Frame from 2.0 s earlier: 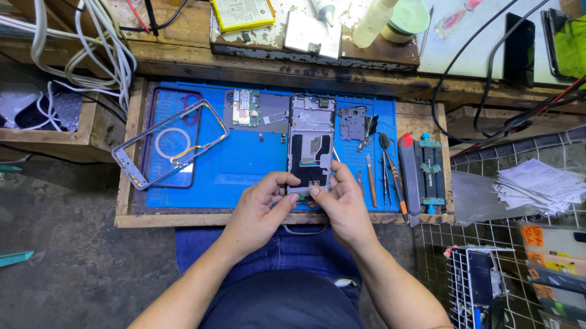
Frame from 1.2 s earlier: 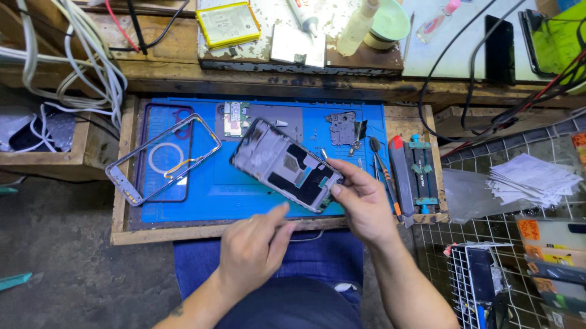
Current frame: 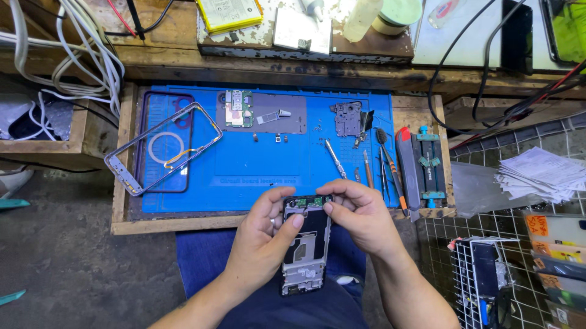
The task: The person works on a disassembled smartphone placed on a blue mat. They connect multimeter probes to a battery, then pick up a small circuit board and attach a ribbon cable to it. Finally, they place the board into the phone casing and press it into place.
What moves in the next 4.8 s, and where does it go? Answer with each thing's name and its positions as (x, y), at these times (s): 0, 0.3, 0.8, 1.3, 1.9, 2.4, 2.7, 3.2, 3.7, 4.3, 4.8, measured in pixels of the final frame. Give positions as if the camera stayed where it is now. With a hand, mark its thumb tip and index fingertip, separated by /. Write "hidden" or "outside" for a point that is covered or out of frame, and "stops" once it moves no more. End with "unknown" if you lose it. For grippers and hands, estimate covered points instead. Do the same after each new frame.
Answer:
left hand: (298, 218)/(297, 190) (299, 216)/(301, 205) stops
right hand: (326, 206)/(320, 192) (320, 218)/(316, 200) (317, 215)/(315, 201) (318, 218)/(316, 202) (319, 217)/(314, 201) (319, 215)/(315, 201) stops

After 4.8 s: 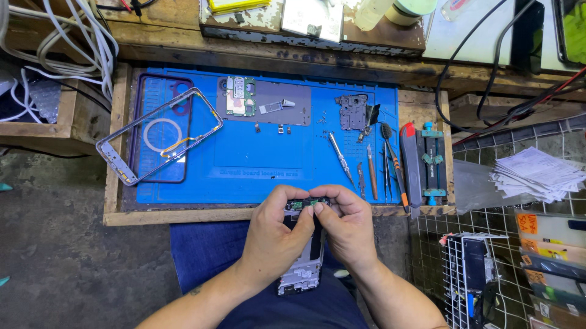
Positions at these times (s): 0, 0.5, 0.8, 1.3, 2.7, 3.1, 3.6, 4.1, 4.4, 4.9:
left hand: (310, 210)/(305, 198) (311, 211)/(304, 201) (312, 213)/(305, 200) (310, 215)/(305, 202) (313, 218)/(308, 203) stops

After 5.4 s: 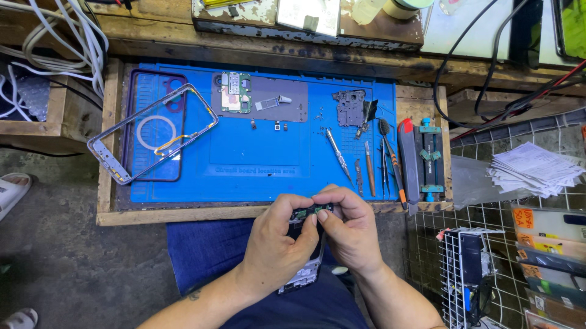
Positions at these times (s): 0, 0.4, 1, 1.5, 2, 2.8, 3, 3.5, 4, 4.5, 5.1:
opened smartphone chassis with small green circuit board: (312, 250) (312, 251) (312, 252) (311, 252) (310, 253) (310, 254) (310, 255) (310, 254) (310, 255) (309, 256) (303, 257)

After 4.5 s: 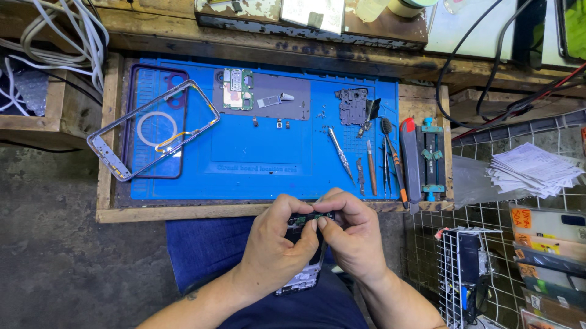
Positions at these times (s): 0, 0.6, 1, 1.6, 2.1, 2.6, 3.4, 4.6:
opened smartphone chassis with small green circuit board: (311, 255) (305, 257) (307, 255) (306, 256) (294, 265) (299, 243) (297, 251) (298, 253)
left hand: (314, 224)/(306, 211) (307, 222)/(304, 209) (311, 224)/(304, 211) (311, 225)/(303, 213) (297, 209)/(302, 203) (302, 217)/(301, 207) (299, 218)/(301, 208) (308, 218)/(306, 216)

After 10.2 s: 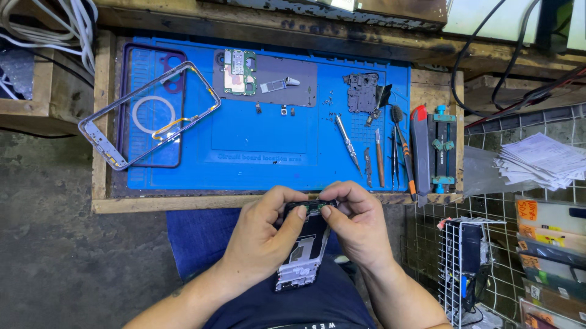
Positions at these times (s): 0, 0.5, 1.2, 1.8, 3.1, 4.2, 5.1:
opened smartphone chassis with small green circuit board: (302, 246) (299, 245) (299, 240) (308, 169) (298, 159) stops
left hand: (305, 210)/(306, 204) (299, 209)/(300, 203) (289, 200)/(299, 195) (233, 167)/(239, 151) (268, 196)/(260, 192) (257, 182)/(249, 171) (276, 208)/(270, 198)
right hand: (324, 210)/(326, 198) (318, 210)/(318, 199) (320, 201)/(318, 183) (365, 165)/(368, 142) (338, 147)/(343, 120) stops

